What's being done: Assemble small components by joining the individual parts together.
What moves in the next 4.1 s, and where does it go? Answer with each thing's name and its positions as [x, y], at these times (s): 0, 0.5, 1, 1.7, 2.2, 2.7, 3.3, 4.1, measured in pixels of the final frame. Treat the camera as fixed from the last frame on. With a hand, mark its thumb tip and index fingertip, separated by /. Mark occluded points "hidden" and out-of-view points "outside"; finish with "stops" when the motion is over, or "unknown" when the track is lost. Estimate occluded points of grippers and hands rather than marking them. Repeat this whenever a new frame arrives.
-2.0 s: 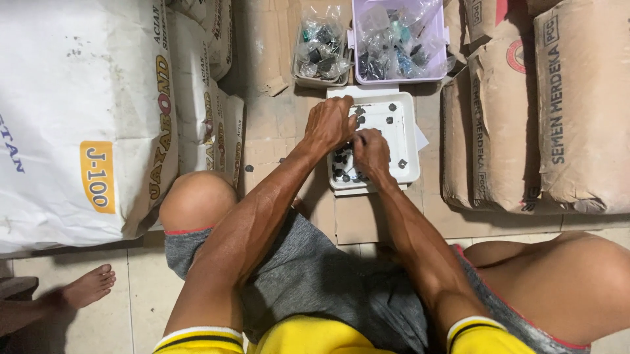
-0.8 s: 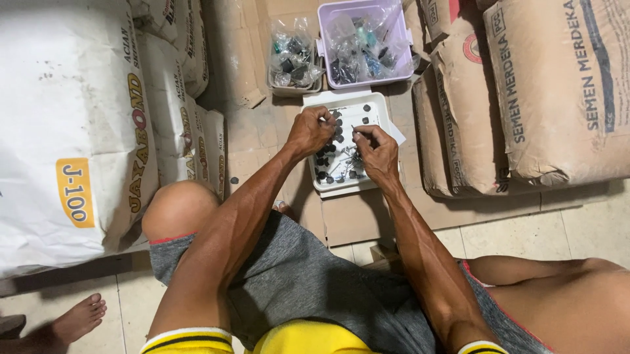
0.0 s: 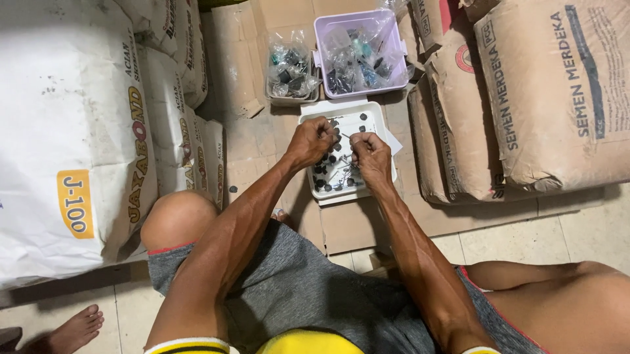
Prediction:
left hand: [332, 138]/[334, 137] [332, 130]/[334, 127] [333, 134]/[336, 133] [328, 132]/[332, 124] [328, 130]/[327, 120] [334, 134]/[334, 120] [330, 124]/[332, 121] [333, 128]/[333, 128]
right hand: [353, 140]/[351, 139] [348, 142]/[347, 137] [349, 141]/[348, 138] [365, 163]/[370, 155] [350, 154]/[349, 153] [333, 160]/[331, 160] [363, 128]/[356, 121] [353, 129]/[347, 118]

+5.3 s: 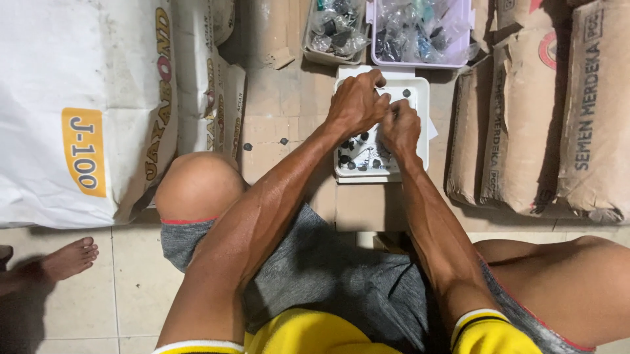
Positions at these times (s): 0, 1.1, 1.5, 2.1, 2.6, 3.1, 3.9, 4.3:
left hand: [385, 97]/[384, 86] [382, 105]/[382, 96] [392, 106]/[408, 93] [398, 85]/[399, 86] [399, 91]/[397, 87] [395, 94]/[400, 90] [383, 69]/[384, 62] [390, 74]/[388, 73]
right hand: [386, 113]/[388, 112] [394, 121]/[393, 120] [401, 100]/[400, 99] [420, 90]/[436, 83] [425, 88]/[431, 79] [403, 99]/[401, 90] [388, 138]/[387, 136] [374, 133]/[373, 144]

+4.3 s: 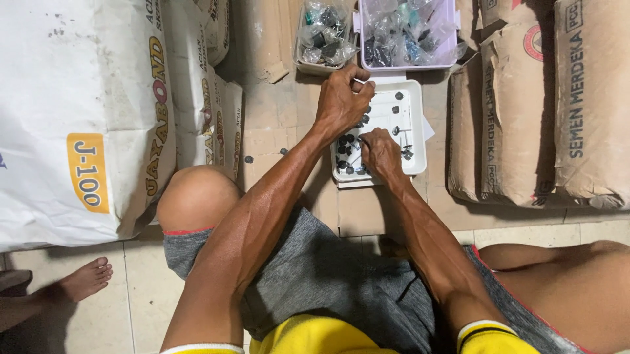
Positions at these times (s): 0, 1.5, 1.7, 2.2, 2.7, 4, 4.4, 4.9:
black rubber washer: hidden hidden hidden hidden hidden [385, 104] [380, 119] [389, 105]
thin metal nail: hidden hidden hidden hidden hidden [431, 101] [405, 120] [399, 106]
left hand: [372, 83]/[371, 82] [372, 99]/[375, 97] [370, 106]/[376, 106] [372, 91]/[369, 79] [371, 79]/[372, 68] [385, 103]/[382, 100] [379, 120]/[377, 119] [383, 108]/[378, 106]
right hand: [368, 139]/[368, 150] [380, 112]/[385, 97] [377, 110]/[378, 102] [377, 137]/[383, 128] [371, 123]/[366, 125] [426, 102]/[424, 91] [418, 112]/[412, 98] [406, 108]/[401, 92]

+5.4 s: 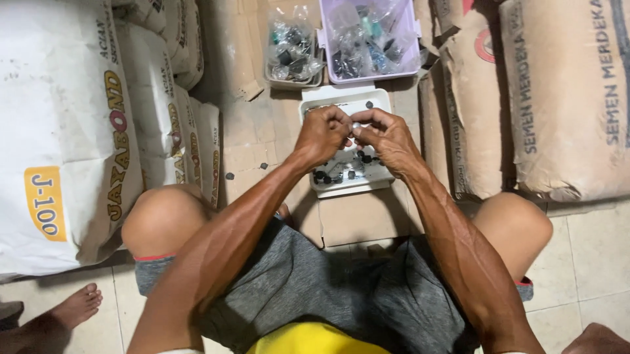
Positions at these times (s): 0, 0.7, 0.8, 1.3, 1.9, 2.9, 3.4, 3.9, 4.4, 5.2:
left hand: [345, 126]/[349, 125] [332, 94]/[333, 88] [331, 96]/[334, 90] [340, 120]/[333, 131] [328, 141]/[330, 143] [329, 125]/[329, 118] [332, 132]/[332, 125] [334, 140]/[336, 136] [332, 142]/[329, 131] [328, 136]/[327, 130]
right hand: [353, 132]/[351, 117] [331, 147]/[335, 146] [334, 144]/[336, 146] [349, 124]/[345, 122] [337, 138]/[328, 134] [345, 151]/[346, 143] [335, 153]/[337, 148] [339, 137]/[341, 128] [371, 151]/[375, 156] [345, 164]/[342, 159]

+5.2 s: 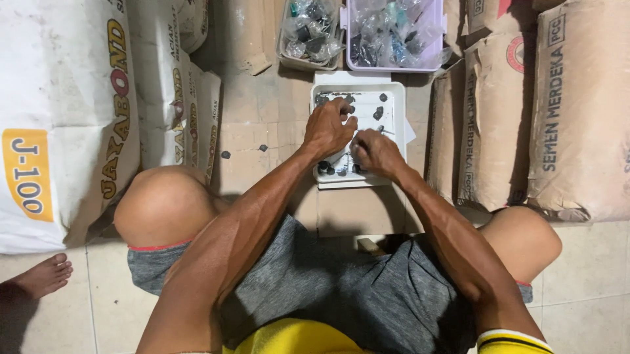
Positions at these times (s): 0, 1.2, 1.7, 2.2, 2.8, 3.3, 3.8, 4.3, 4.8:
left hand: [352, 119]/[351, 113] [360, 125]/[364, 125] [368, 118]/[366, 101] [348, 125]/[353, 122] [352, 115]/[352, 111] [366, 115]/[363, 120] [370, 118]/[366, 121] [378, 121]/[376, 110] [353, 114]/[353, 118]
right hand: [359, 151]/[356, 146] [383, 129]/[382, 121] [382, 115]/[383, 112] [390, 122]/[387, 120] [384, 138]/[379, 131] [382, 107]/[385, 99] [376, 122]/[378, 119] [380, 120]/[383, 118] [390, 139]/[383, 131]

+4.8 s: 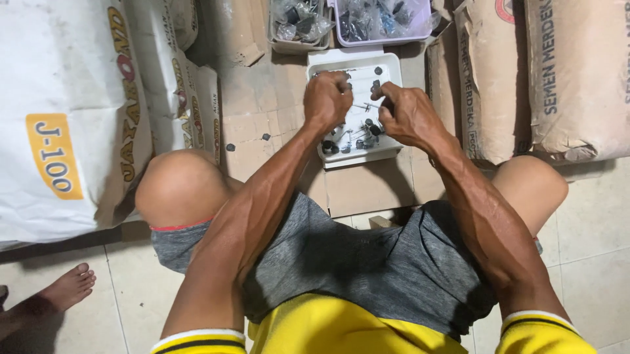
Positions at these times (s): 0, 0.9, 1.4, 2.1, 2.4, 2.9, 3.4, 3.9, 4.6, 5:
black rubber washer: hidden hidden hidden hidden [373, 100] [381, 99] [388, 98] [382, 85] [377, 94] [382, 101]
left hand: [346, 93]/[347, 97] [408, 110]/[408, 102] [397, 124]/[399, 117] [374, 107]/[374, 97] [371, 98]/[369, 89] [383, 104]/[383, 94] [382, 104]/[386, 97] [373, 89]/[379, 82] [369, 94]/[374, 93] [372, 105]/[372, 94]
right hand: [385, 111]/[377, 104] [409, 132]/[407, 126] [405, 126]/[402, 126] [366, 142]/[361, 138] [373, 132]/[373, 130] [331, 133]/[331, 130] [393, 100]/[394, 99] [391, 103]/[379, 110] [388, 107]/[385, 85] [385, 111]/[387, 103]

